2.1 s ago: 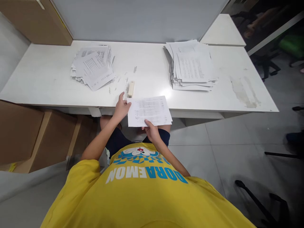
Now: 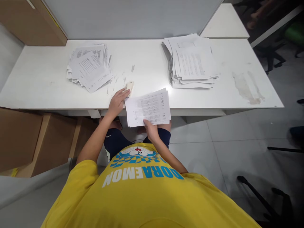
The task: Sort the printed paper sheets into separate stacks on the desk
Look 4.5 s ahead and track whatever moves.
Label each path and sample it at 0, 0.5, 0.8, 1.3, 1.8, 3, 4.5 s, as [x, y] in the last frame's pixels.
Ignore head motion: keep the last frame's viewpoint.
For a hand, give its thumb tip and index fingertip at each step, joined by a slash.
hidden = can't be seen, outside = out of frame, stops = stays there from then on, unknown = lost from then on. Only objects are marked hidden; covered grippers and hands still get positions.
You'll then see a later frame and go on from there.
paper sheets printed with tables: [148, 108] [183, 61] [189, 62] [190, 60] stops
paper sheets printed with text: hidden hidden hidden hidden hidden [82, 68] [92, 73]
left hand: [125, 98]/[132, 92] [120, 98]/[129, 94] [124, 102]/[129, 96] [127, 102]/[131, 96] [96, 86]/[87, 75] [70, 90]/[66, 84] [86, 92]/[85, 82]
right hand: [144, 119]/[148, 112] [183, 77]/[184, 71] [195, 64]/[197, 59] [190, 68]/[193, 59] [173, 67]/[171, 64] [101, 83]/[100, 83] [103, 84]/[102, 81]

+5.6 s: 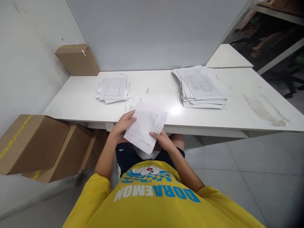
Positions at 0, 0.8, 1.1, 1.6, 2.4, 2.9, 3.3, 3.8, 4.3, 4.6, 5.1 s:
paper sheets printed with text: [146, 127] [169, 118] [172, 119] [170, 117] [171, 116] [172, 116] [171, 115] [171, 115] [177, 110] [198, 79] [200, 81]
left hand: [138, 118]/[140, 111] [142, 117]/[143, 113] [146, 119]/[146, 115] [144, 117]/[145, 113] [147, 117]/[145, 109] [147, 117]/[144, 108] [148, 116]/[149, 108] [145, 117]/[150, 110] [143, 115]/[149, 109] [140, 118]/[147, 111] [131, 109]/[136, 104]
right hand: [150, 132]/[148, 128] [165, 126]/[166, 123] [167, 128]/[168, 125] [164, 124]/[167, 120] [166, 122]/[170, 118] [166, 123]/[169, 118] [165, 123]/[168, 119] [166, 123]/[167, 120] [171, 119]/[173, 117] [198, 89]/[200, 88] [201, 78]/[207, 77]

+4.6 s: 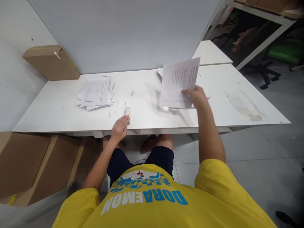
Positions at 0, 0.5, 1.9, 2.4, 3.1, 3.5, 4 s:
paper sheets with bordered title page: [95, 92] [95, 92] [105, 126] [106, 126] [111, 136] [119, 135] [123, 134]
left hand: [126, 126]/[131, 118] [115, 117]/[120, 112] [112, 143]/[111, 138] [94, 144]/[97, 133] [87, 143]/[86, 137] [97, 138]/[95, 134] [100, 142]/[96, 132]
right hand: [181, 92]/[183, 90] [184, 80]/[190, 78] [104, 128]/[105, 125] [106, 136]/[105, 135] [127, 128]/[123, 123] [129, 132]/[130, 128] [136, 129]/[139, 135]

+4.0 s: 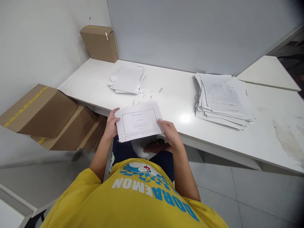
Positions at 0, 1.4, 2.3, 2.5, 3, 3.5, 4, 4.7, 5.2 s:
paper sheets with bordered title page: [139, 122] [163, 129] [165, 129] [165, 129] [170, 131] [231, 105] [223, 93] stops
printed account statement sheets: hidden hidden hidden hidden hidden [128, 75] [128, 75] [126, 82] [133, 107]
left hand: [120, 119]/[119, 109] [144, 118]/[144, 111] [150, 115]/[153, 111] [150, 115]/[152, 112] [149, 115]/[151, 111] [145, 115]/[150, 113] [126, 96]/[128, 89] [121, 97]/[121, 96] [118, 99]/[120, 102]
right hand: [158, 119]/[157, 126] [174, 135]/[174, 133] [177, 135]/[176, 133] [177, 136]/[175, 134] [184, 138]/[183, 138] [230, 113]/[234, 113] [217, 120]/[216, 122] [207, 122]/[204, 121] [156, 115]/[152, 107]

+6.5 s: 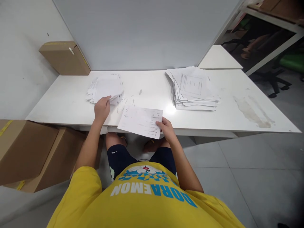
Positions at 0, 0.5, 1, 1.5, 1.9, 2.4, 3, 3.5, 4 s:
printed account statement sheets: [141, 121] [133, 125] [138, 130] [143, 147] [143, 156] [142, 155] [150, 138] [151, 137] [152, 135]
left hand: [109, 101]/[112, 98] [114, 114]/[113, 112] [119, 120]/[119, 116] [126, 136]/[124, 131] [123, 145]/[121, 136] [124, 145]/[120, 133] [130, 129]/[128, 123] [133, 126]/[137, 121] [134, 126]/[137, 123]
right hand: [156, 121]/[155, 120] [151, 123]/[148, 120] [152, 126]/[150, 124] [161, 138]/[156, 137] [162, 154]/[160, 150] [159, 158]/[158, 152] [162, 143]/[162, 139] stops

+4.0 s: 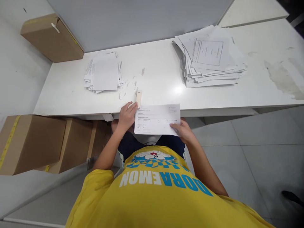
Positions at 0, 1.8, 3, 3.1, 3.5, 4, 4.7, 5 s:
small cream stapler: [139, 98] [136, 104] stops
printed account statement sheets: [157, 120] [208, 55] stops
white sheets printed with paragraphs: [105, 73] [103, 74] [140, 89] [141, 88] [141, 89] stops
left hand: [137, 111]/[140, 108] [106, 87]/[108, 84] [110, 89]/[106, 79] [109, 89]/[108, 81] [108, 87]/[111, 87] [104, 90]/[108, 87] [123, 96]/[129, 94] [124, 95]/[129, 91]
right hand: [169, 125]/[169, 121] [205, 81]/[217, 78] [155, 86]/[154, 84] [156, 87]/[155, 84] [156, 87]/[155, 84] [156, 88]/[156, 84] [161, 82]/[156, 84] [159, 83]/[156, 84]

